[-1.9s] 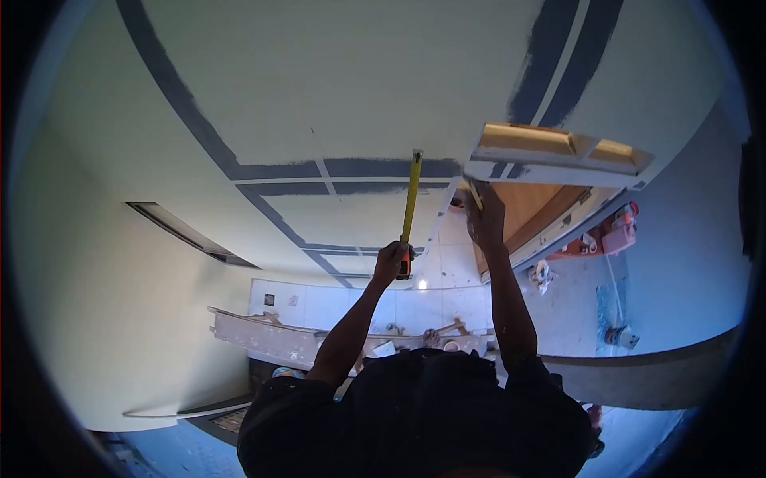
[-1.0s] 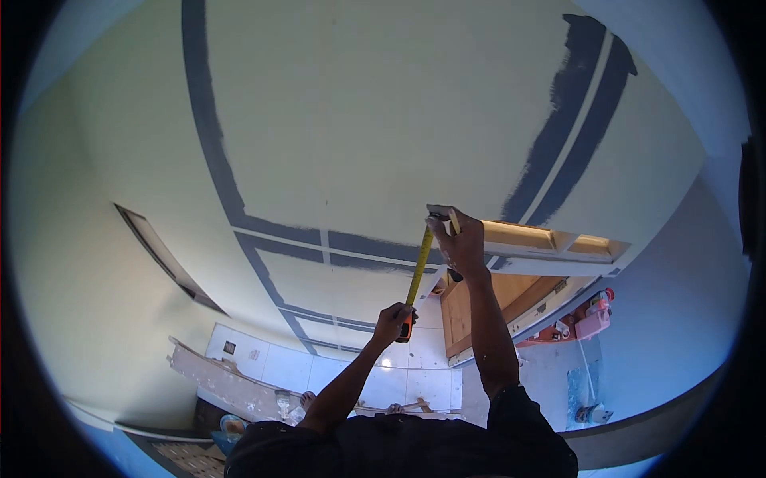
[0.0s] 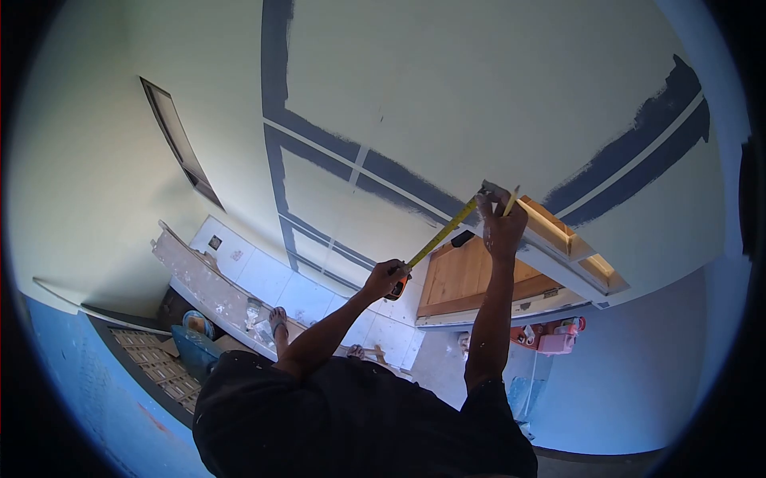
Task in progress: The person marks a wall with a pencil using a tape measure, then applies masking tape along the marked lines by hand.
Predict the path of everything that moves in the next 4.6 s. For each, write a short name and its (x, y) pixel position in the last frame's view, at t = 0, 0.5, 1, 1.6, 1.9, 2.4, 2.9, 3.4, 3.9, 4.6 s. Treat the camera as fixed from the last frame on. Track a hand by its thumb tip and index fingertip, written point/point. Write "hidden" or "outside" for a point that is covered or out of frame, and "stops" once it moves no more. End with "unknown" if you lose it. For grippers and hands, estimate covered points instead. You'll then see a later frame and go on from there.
orange and black tape measure with yellow blade: (397, 286) (381, 252) (339, 206) (263, 154) (261, 148) (259, 151) (258, 158) (259, 168) stops
yellow pencil: (511, 202) (607, 74) outside outside outside outside outside outside outside outside
left hand: (407, 269)/(407, 275) (399, 243)/(399, 248) (360, 200)/(362, 205) (291, 143)/(293, 156) (290, 140)/(292, 152) (289, 140)/(291, 152) (290, 147)/(291, 160) (291, 159)/(293, 174) stops
right hand: (482, 197)/(487, 191) (562, 75)/(565, 62) (459, 6)/outside outside outside outside outside outside (303, 2)/outside (303, 5)/outside

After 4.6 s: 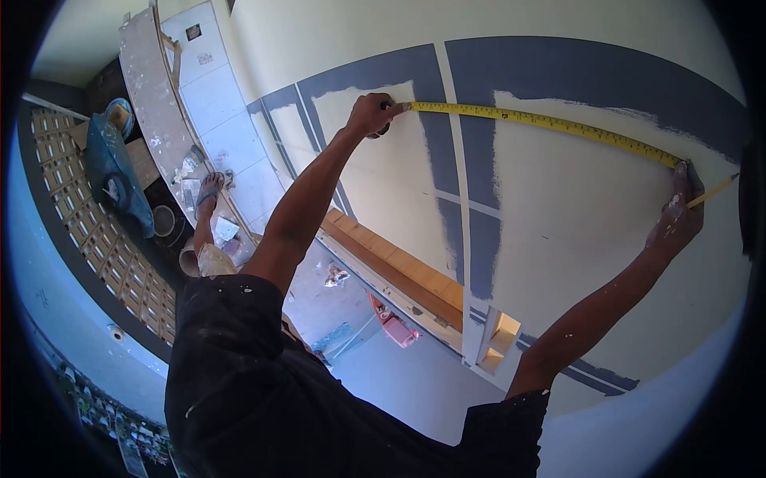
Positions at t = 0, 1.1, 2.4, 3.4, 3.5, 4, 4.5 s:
orange and black tape measure with yellow blade: (382, 117) (372, 121) (364, 124) (365, 124) (366, 124) (368, 123) (379, 121)
yellow pencil: (712, 192) (695, 193) (681, 188) (682, 191) (683, 191) (685, 192) (698, 187)
right hand: (679, 166)/(682, 168) (673, 163)/(675, 162) (655, 157)/(661, 156) (653, 159)/(661, 154) (659, 158)/(664, 157) stops

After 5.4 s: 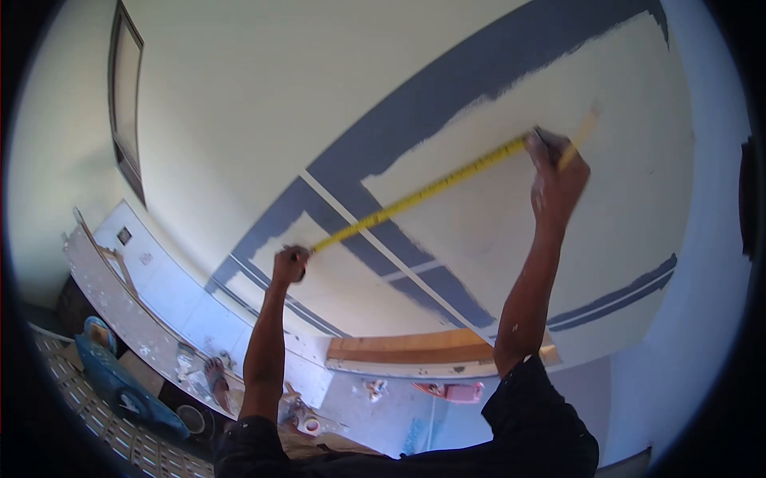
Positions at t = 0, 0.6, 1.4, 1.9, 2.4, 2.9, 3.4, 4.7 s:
orange and black tape measure with yellow blade: (298, 265) (189, 389) (191, 378) hidden hidden hidden (176, 386) (369, 255)
yellow pencil: (578, 137) (505, 190) (552, 212) (527, 218) (487, 173) (485, 171) (481, 172) (572, 128)
left hand: (307, 252)/(305, 256) (174, 371)/(187, 374) (172, 360)/(187, 365) unknown
right hand: (534, 140)/(539, 138) (515, 144)/(520, 134) (517, 242)/(534, 204) (455, 275)/(541, 177) (496, 145)/(511, 137) (496, 138)/(511, 136) (495, 135)/(505, 133) (536, 119)/(527, 132)

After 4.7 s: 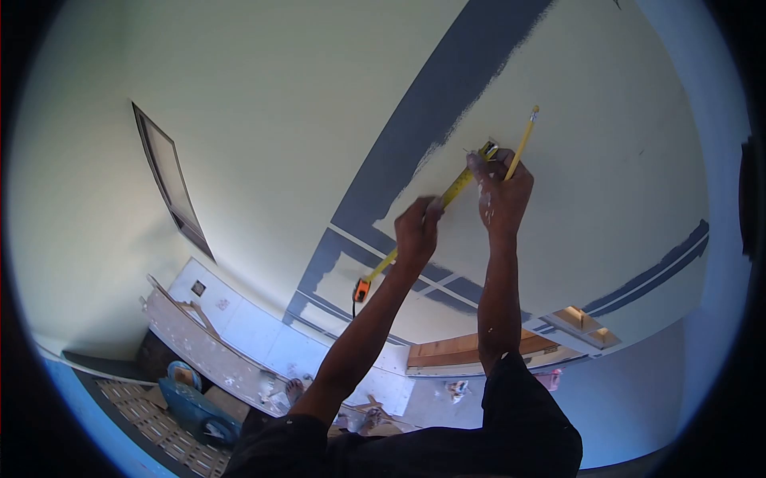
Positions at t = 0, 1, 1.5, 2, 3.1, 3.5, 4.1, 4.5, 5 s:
orange and black tape measure with yellow blade: (361, 290) (336, 281) (329, 281) (323, 271) (330, 284) (323, 279) (328, 287) (329, 288) (325, 280)
yellow pencil: (522, 145) (490, 123) (494, 119) (562, 184) (541, 171) (528, 140) (519, 109) (523, 109) (536, 128)
left hand: (441, 204)/(438, 200) (441, 178)/(432, 195) (442, 179)/(433, 195) (442, 180)/(434, 198) (449, 170)/(441, 195) (450, 170)/(440, 197) (448, 170)/(440, 196) (447, 176)/(438, 198) (441, 180)/(434, 196)
right hand: (479, 152)/(477, 163) (475, 143)/(482, 154) (474, 141)/(480, 155) (568, 162)/(530, 132) (520, 143)/(517, 127) (498, 133)/(488, 121) (484, 126)/(479, 122) (493, 121)/(485, 117) (504, 132)/(498, 125)

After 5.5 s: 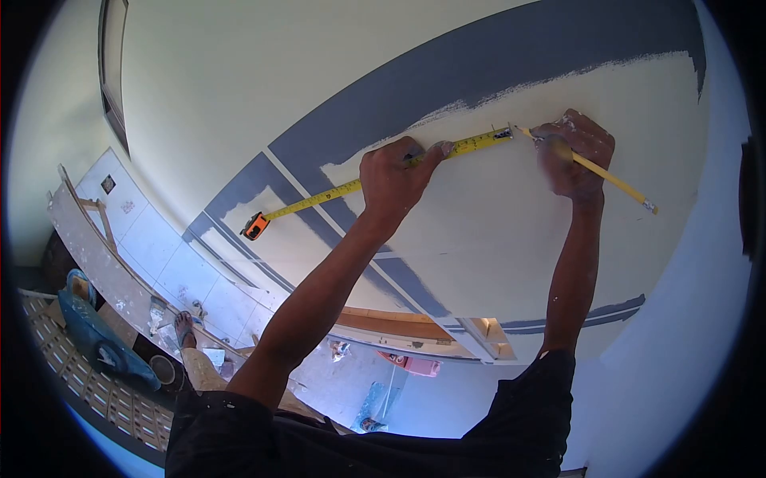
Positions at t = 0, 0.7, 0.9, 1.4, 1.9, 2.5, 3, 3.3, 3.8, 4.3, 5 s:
orange and black tape measure with yellow blade: (255, 226) (250, 232) (256, 229) (329, 313) (378, 307) (390, 215) (373, 202) (388, 214) (313, 394) (303, 387) (381, 377)
yellow pencil: (592, 167) (588, 166) (610, 162) (608, 221) (707, 138) (714, 110) (716, 104) (680, 202) (572, 323) (436, 380) (521, 349)
left hand: (445, 149)/(424, 163) (445, 148)/(424, 163) (436, 154)/(413, 168) (542, 187)/(520, 192) (343, 254)/(349, 248) (400, 183)/(375, 202) unknown
right hand: (549, 143)/(544, 129) (547, 142)/(541, 132) (577, 153)/(561, 135) (595, 194)/(573, 193) (685, 118)/(666, 138) (691, 88)/(687, 101) (688, 85)/(687, 99) (686, 86)/(681, 103) (557, 312)/(544, 316) (428, 371)/(423, 368) (510, 341)/(505, 337)

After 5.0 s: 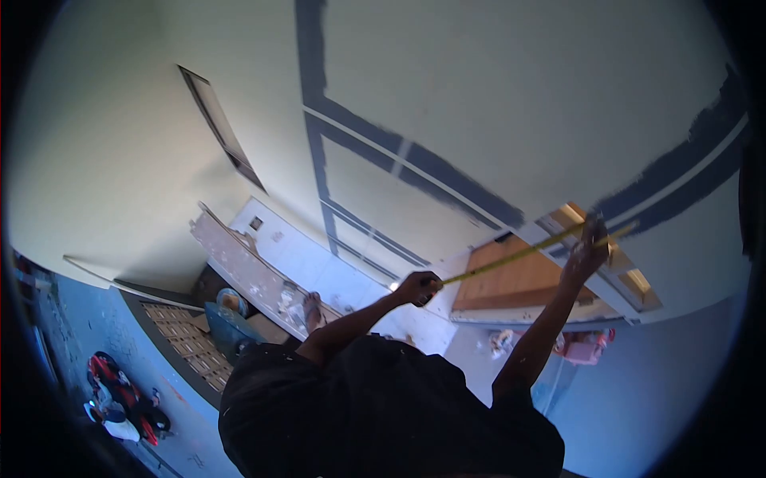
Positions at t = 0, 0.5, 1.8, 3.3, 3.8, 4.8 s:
orange and black tape measure with yellow blade: (427, 288) (463, 266) (477, 249) (484, 246) (490, 242) (346, 297)
yellow pencil: (614, 235) (614, 193) (637, 158) (626, 150) (626, 153) (583, 208)
left hand: (439, 287)/(438, 287) (473, 254)/(467, 258) (494, 230)/(488, 241) (495, 229)/(488, 241) (496, 228)/(490, 239) (337, 283)/(344, 284)
right hand: (591, 221)/(584, 219) (582, 182)/(589, 177) (601, 159)/(606, 150) (601, 158)/(608, 153) (600, 156)/(604, 150) (598, 181)/(600, 166)

